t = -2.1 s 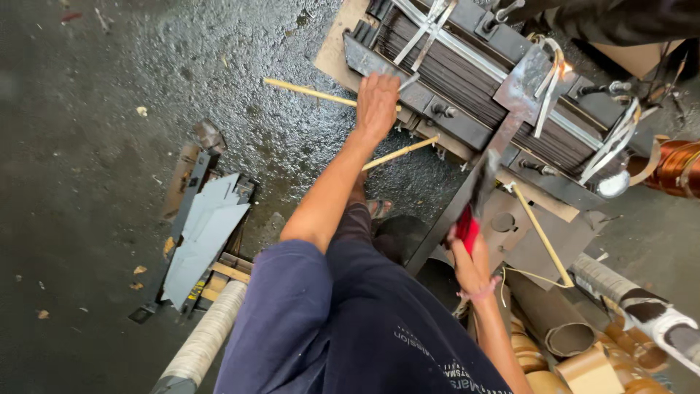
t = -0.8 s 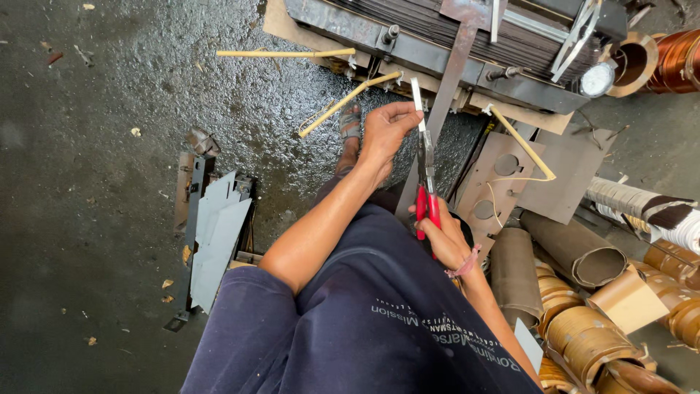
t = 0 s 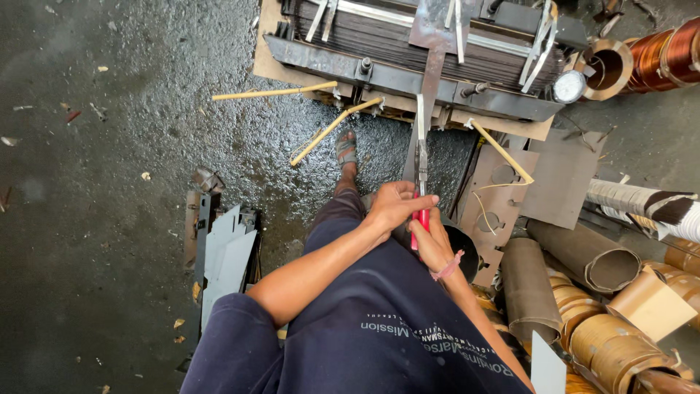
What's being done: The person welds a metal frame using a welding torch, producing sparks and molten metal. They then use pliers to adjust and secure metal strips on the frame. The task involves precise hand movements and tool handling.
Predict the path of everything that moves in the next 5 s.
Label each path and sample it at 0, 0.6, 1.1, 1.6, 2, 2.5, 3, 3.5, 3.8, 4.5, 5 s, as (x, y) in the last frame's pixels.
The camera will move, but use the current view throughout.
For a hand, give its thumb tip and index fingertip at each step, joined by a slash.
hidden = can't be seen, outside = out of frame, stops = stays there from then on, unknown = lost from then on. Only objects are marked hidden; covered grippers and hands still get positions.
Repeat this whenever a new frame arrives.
red-handled pliers: (421, 192) (417, 181) (432, 107) (430, 103) (431, 102) (430, 102) stops
short silver metal strip: (420, 118) (423, 112) (439, 51) (439, 45) stops
left hand: (435, 199)/(425, 196) (429, 180)/(424, 182) (338, 189)/(336, 191) (309, 219)/(304, 220) (313, 218)/(308, 218) (313, 216)/(309, 217) stops
right hand: (414, 222)/(421, 210) (406, 215)/(401, 213) (422, 131)/(415, 141) (417, 128)/(413, 138) (418, 126)/(413, 136) (417, 125)/(413, 134) (416, 122)/(412, 132) stops

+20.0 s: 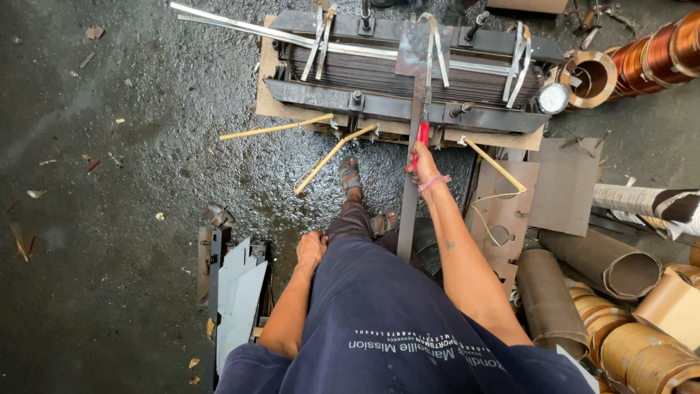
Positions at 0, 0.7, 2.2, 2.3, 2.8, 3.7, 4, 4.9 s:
left hand: (326, 237)/(323, 237) (325, 236)/(324, 236) (326, 237)/(323, 236) (326, 237)/(323, 236) (326, 237)/(324, 237) (326, 236)/(324, 236) (326, 236)/(324, 235) (341, 221)/(338, 221)

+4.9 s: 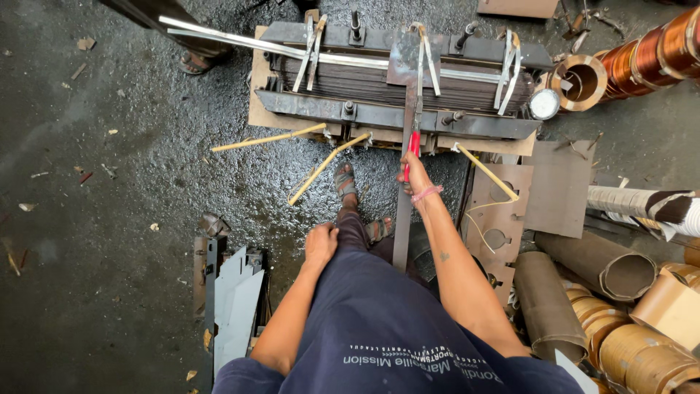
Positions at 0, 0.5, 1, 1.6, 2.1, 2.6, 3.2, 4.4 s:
red-handled pliers: (415, 135) (415, 135) (416, 135) (407, 185) (423, 211) (441, 248) (434, 271) (411, 318)
left hand: (336, 229)/(333, 228) (398, 161)/(397, 161) (415, 163)/(414, 170) (409, 210)/(406, 218) (412, 248)/(408, 251) (336, 234)/(330, 232) (320, 253)/(316, 248) (274, 214)/(271, 212)
right hand: (403, 155)/(402, 163) (407, 155)/(403, 166) (428, 140)/(405, 167) (418, 189)/(392, 210) (411, 215)/(407, 221) (432, 254)/(433, 255) (424, 270)/(422, 279) (410, 301)/(407, 302)

